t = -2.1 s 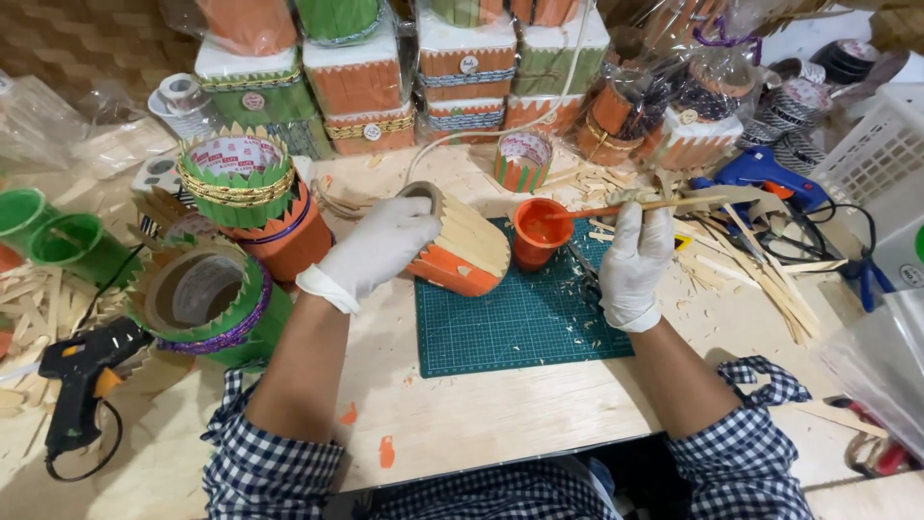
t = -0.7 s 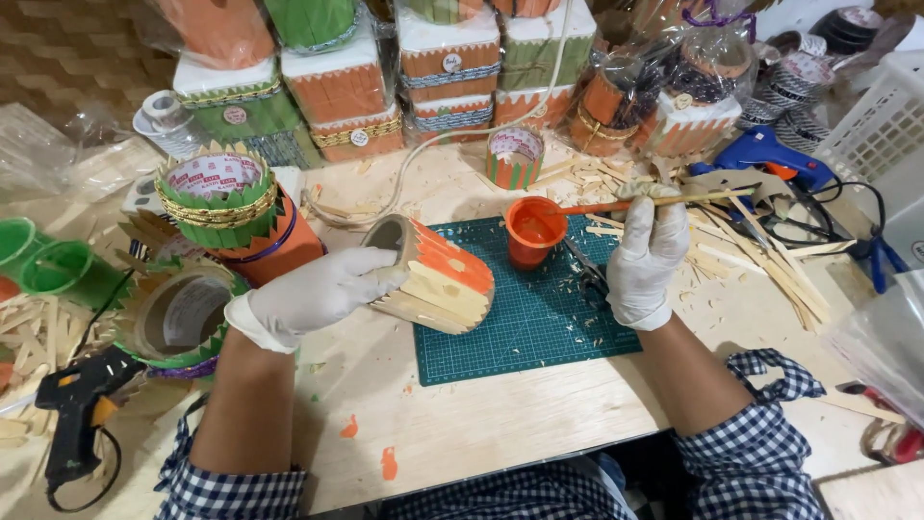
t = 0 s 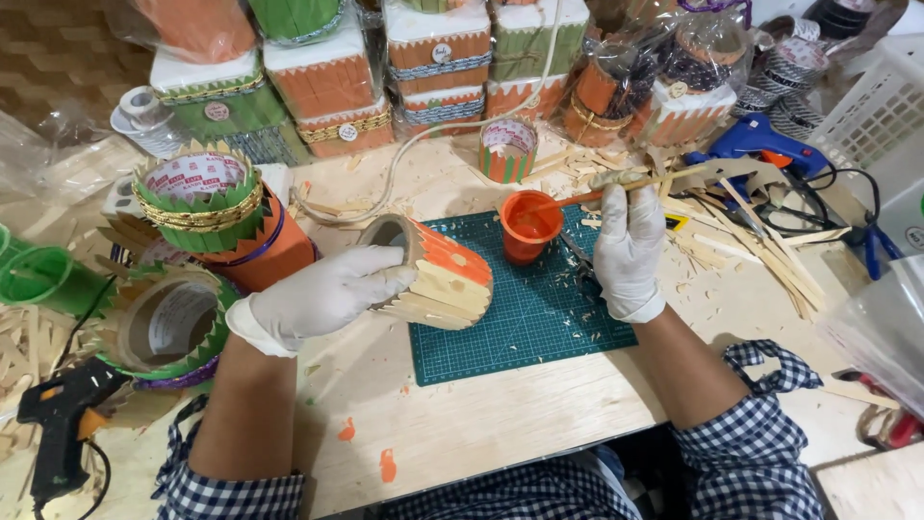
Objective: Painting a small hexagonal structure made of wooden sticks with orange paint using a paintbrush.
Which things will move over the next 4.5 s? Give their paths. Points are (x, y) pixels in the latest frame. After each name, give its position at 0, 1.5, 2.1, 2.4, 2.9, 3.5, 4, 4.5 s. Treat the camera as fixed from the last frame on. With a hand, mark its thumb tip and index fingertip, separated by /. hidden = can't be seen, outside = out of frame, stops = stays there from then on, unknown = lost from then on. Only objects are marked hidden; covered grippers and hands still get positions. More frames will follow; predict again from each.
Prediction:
partly orange-painted wooden stick holder: (432, 276) (435, 256) (433, 256) (424, 258) (428, 246) stops
long paintbrush with orange-stained handle: (609, 189) (576, 199) (615, 190) (620, 186) (625, 180) (621, 180) (605, 194) (549, 241)
left hand: (407, 278)/(423, 272) (413, 212)/(420, 230) (410, 230)/(414, 241) (407, 228)/(392, 264) (409, 219)/(401, 235) (415, 227)/(413, 219) (405, 219)/(397, 211) (418, 220)/(408, 213)
right hand: (618, 185)/(606, 188) (567, 190)/(562, 198) (622, 175)/(611, 191) (632, 170)/(622, 184) (646, 166)/(633, 181) (630, 163)/(615, 171) (608, 178)/(595, 179) (556, 231)/(544, 229)

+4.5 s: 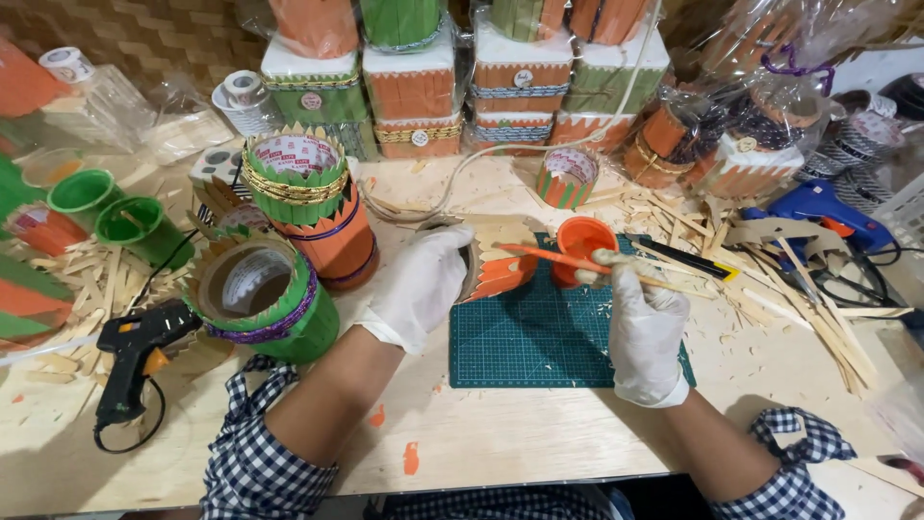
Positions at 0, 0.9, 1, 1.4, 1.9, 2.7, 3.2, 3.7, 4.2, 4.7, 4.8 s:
long paintbrush with orange-stained handle: (606, 270) (591, 281) stops
right hand: (616, 261)/(604, 257) (602, 275)/(587, 275) (604, 272)/(589, 273) (610, 274)/(594, 272) (611, 275)/(597, 271) (603, 275)/(592, 264) (610, 274)/(597, 269) (608, 271)/(591, 270) stops

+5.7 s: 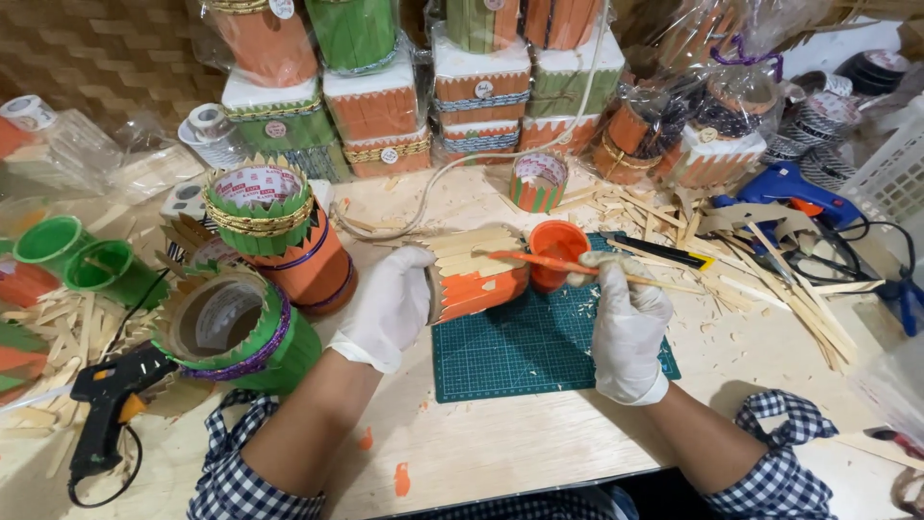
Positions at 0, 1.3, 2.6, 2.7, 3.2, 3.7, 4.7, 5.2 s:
partly orange-painted wooden stick holder: (471, 270) (468, 276) (458, 282) stops
long paintbrush with orange-stained handle: (592, 272) (637, 229) (601, 239) (601, 238) (640, 227) (600, 240) (626, 221) (641, 220)
left hand: (432, 267)/(424, 252) (431, 254)/(433, 232) (412, 273)/(399, 289) (415, 270)/(399, 288) (415, 276)/(399, 285) (418, 273)/(414, 266) (400, 263)/(407, 261) (410, 262)/(415, 256)
right hand: (606, 256)/(587, 259) (641, 213)/(619, 219) (599, 225)/(587, 241) (593, 226)/(577, 239) (653, 214)/(630, 224) (592, 225)/(576, 240) (622, 208)/(605, 222) (648, 206)/(625, 217)

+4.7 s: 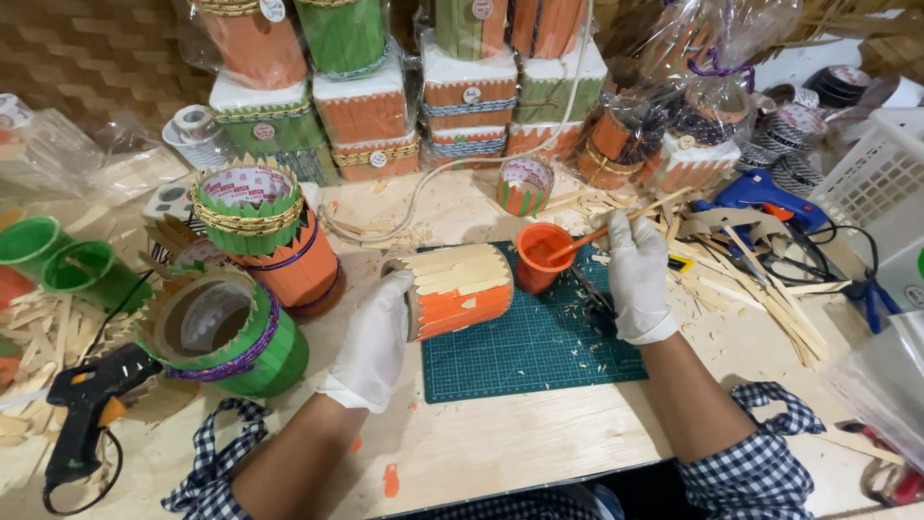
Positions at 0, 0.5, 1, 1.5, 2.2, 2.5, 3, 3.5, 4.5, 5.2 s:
long paintbrush with orange-stained handle: (614, 224) (628, 223) (612, 224) (630, 223) (553, 276) (553, 278) (549, 283) (554, 284) (567, 278) (557, 285)
left hand: (394, 264)/(400, 263) (405, 262)/(408, 257) (397, 258)/(408, 259) (388, 265)/(394, 266) (397, 278)/(401, 273) (406, 285)/(405, 273) (406, 285)/(404, 274) (408, 290)/(408, 278) (410, 285)/(409, 273) (411, 282)/(408, 271)
right hand: (610, 211)/(593, 225) (635, 209)/(613, 220) (599, 213)/(580, 227) (644, 208)/(617, 214) (567, 259)/(539, 270) (561, 264)/(537, 275) (559, 270)/(533, 281) (567, 271)/(540, 284) (577, 268)/(553, 278) (565, 272)/(536, 283)

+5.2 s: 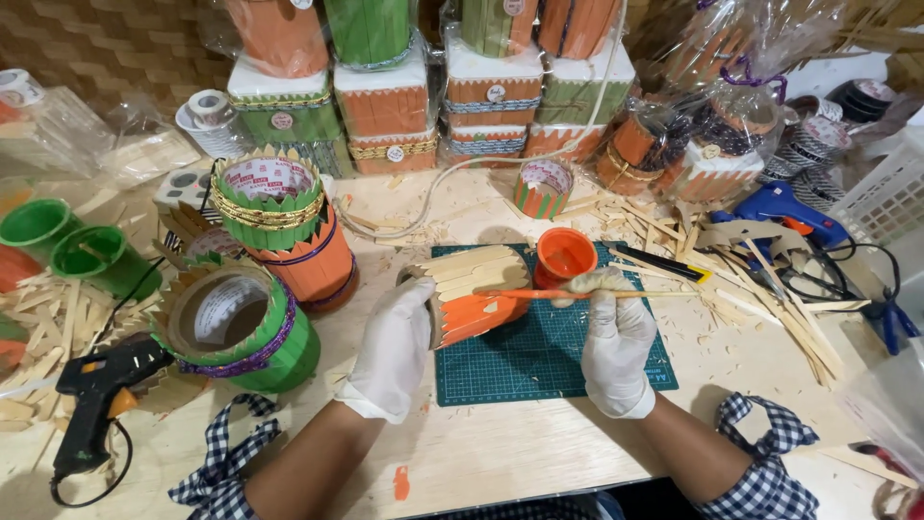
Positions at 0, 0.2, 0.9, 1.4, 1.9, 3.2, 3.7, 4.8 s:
long paintbrush with orange-stained handle: (586, 295) (575, 296) (593, 289) (591, 294) (596, 294) (604, 289) (601, 286) (600, 275)
right hand: (596, 283)/(564, 292) (587, 284)/(555, 295) (599, 281)/(575, 288) (598, 286)/(568, 295) (609, 286)/(577, 294) (614, 279)/(586, 289) (609, 275)/(584, 286) (606, 260)/(589, 267)

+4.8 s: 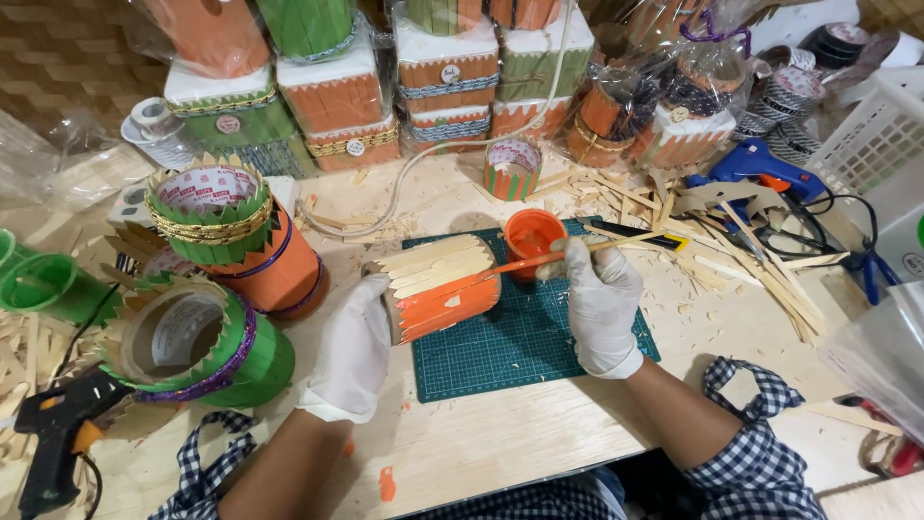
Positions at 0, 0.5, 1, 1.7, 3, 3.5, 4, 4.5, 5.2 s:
long paintbrush with orange-stained handle: (569, 254) (560, 266) (576, 266) (584, 268) (572, 223) (618, 210) (635, 222) (647, 230) (587, 244)
left hand: (401, 273)/(396, 254) (400, 271)/(394, 261) (396, 272)/(388, 261) (363, 281)/(375, 264) (387, 264)/(391, 267) (401, 267)/(401, 250) (395, 268)/(392, 252) (401, 268)/(399, 254) (373, 264)/(385, 256)
right hand: (574, 238)/(558, 247) (564, 249)/(550, 258) (574, 250)/(557, 257) (585, 250)/(567, 261) (560, 209)/(572, 230) (628, 201)/(605, 209) (644, 215)/(622, 221) (642, 230)/(622, 226) (606, 234)/(580, 236)

